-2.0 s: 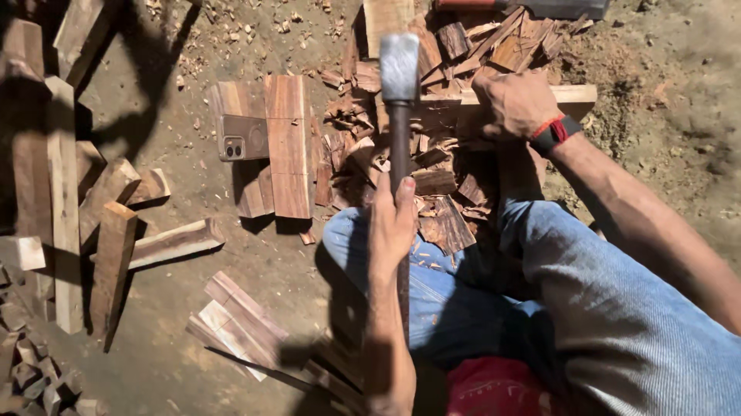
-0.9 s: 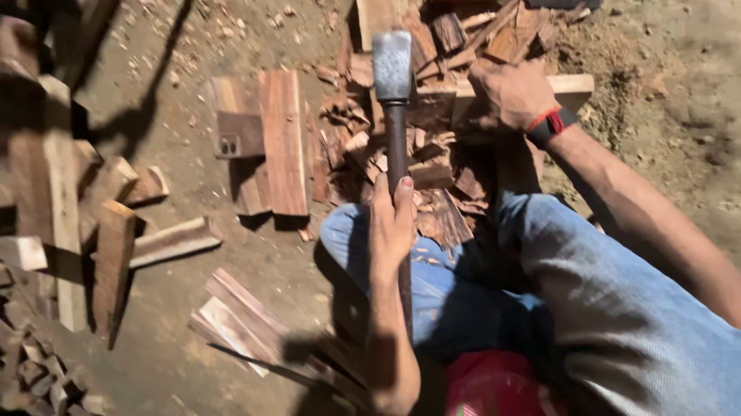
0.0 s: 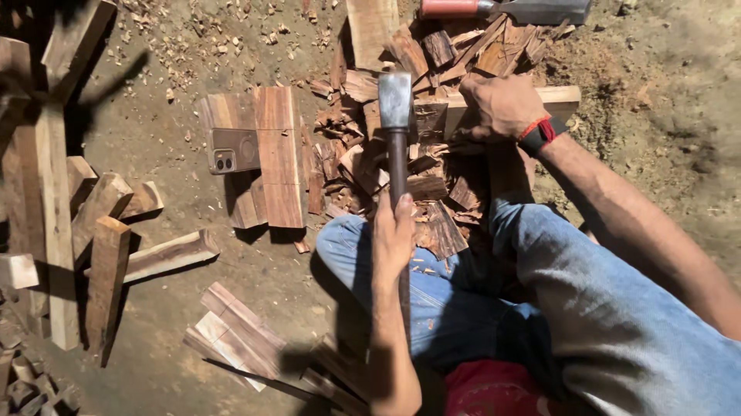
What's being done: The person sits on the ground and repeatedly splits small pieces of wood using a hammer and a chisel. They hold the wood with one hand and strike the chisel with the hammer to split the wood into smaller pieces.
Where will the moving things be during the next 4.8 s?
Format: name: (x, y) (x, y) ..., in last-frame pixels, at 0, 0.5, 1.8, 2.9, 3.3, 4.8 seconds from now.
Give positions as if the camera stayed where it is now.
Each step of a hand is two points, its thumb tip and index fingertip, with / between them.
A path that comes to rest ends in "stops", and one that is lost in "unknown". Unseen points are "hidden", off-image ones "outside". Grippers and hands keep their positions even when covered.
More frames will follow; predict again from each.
long-handled metal adze hammer: (398, 180) (391, 193) (389, 170) (409, 176) (368, 167) (370, 293)
notched wooden block: (469, 114) (470, 109) (465, 115) (466, 115) (467, 115) (444, 106)
left hand: (404, 194)/(406, 198) (399, 211)/(404, 215) (414, 200)/(415, 201) (420, 190)/(423, 191) (389, 194)/(398, 193) (389, 319)/(386, 315)
right hand: (471, 132)/(469, 80) (469, 120)/(459, 73) (471, 133)/(489, 96) (474, 135)/(478, 79) (476, 133)/(476, 81) (470, 127)/(455, 76)

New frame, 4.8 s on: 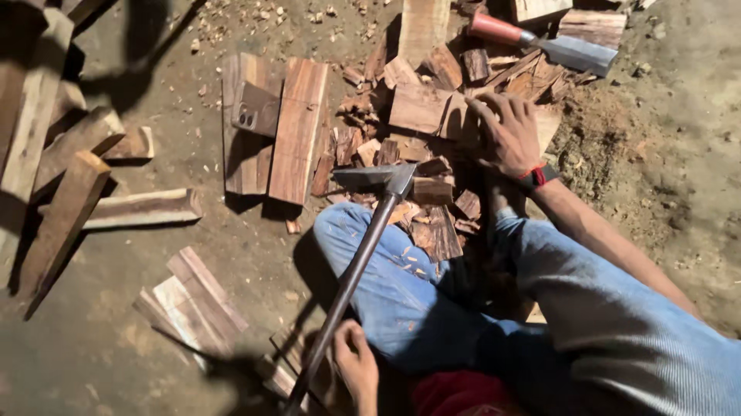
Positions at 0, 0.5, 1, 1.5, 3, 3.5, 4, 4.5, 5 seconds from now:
long-handled metal adze hammer: (361, 260) (361, 260) (361, 260) (361, 260) (393, 252) stops
notched wooden block: (465, 119) (470, 120) (470, 118) (466, 126) (447, 116) stops
wide chisel with red handle: (541, 44) (541, 44) (541, 44) (541, 44) (492, 10) (393, 59) (432, 55) (436, 49) (423, 53)
left hand: (359, 320)/(356, 316) (346, 293)/(352, 297) (349, 298)/(355, 306) (299, 287)/(311, 297) (416, 222)/(410, 214) (411, 224)/(410, 215) (415, 222)/(413, 222) stops
right hand: (476, 150)/(474, 99) (473, 149)/(485, 95) (470, 142)/(487, 96) (487, 136)/(471, 95) (478, 38)/outside (378, 92)/(371, 38) (390, 74)/(415, 18) (395, 60)/(422, 42) (383, 65)/(409, 51)

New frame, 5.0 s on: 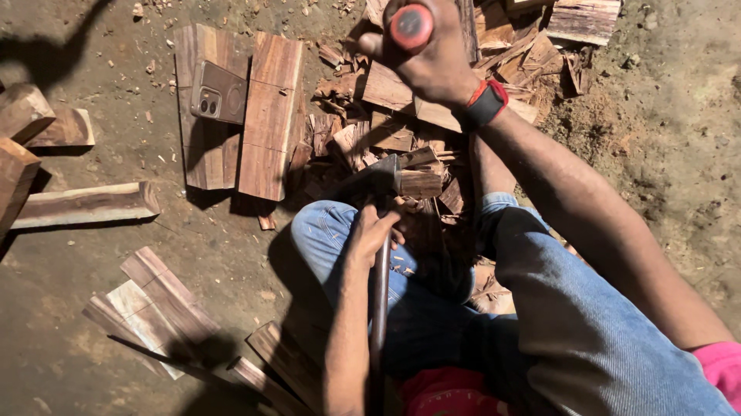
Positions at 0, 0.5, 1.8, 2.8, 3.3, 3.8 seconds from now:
long-handled metal adze hammer: (382, 254) (345, 230) (371, 249) (378, 234) (407, 231) (404, 231)
notched wooden block: (438, 112) (438, 112) (438, 112) (438, 112) (449, 101) (466, 100)
wide chisel with red handle: (411, 35) (413, 69) (418, 55) (495, 15) (544, 48) (544, 48)
left hand: (397, 213)/(391, 214) (372, 225)/(355, 217) (395, 243)/(379, 227) (393, 234)/(380, 212) (425, 232)/(414, 215) (424, 236)/(413, 223)
right hand: (366, 46)/(395, 31) (388, 98)/(400, 80) (373, 65)/(404, 59) (423, 10)/outside (425, 99)/(397, 60) (449, 77)/(443, 77)

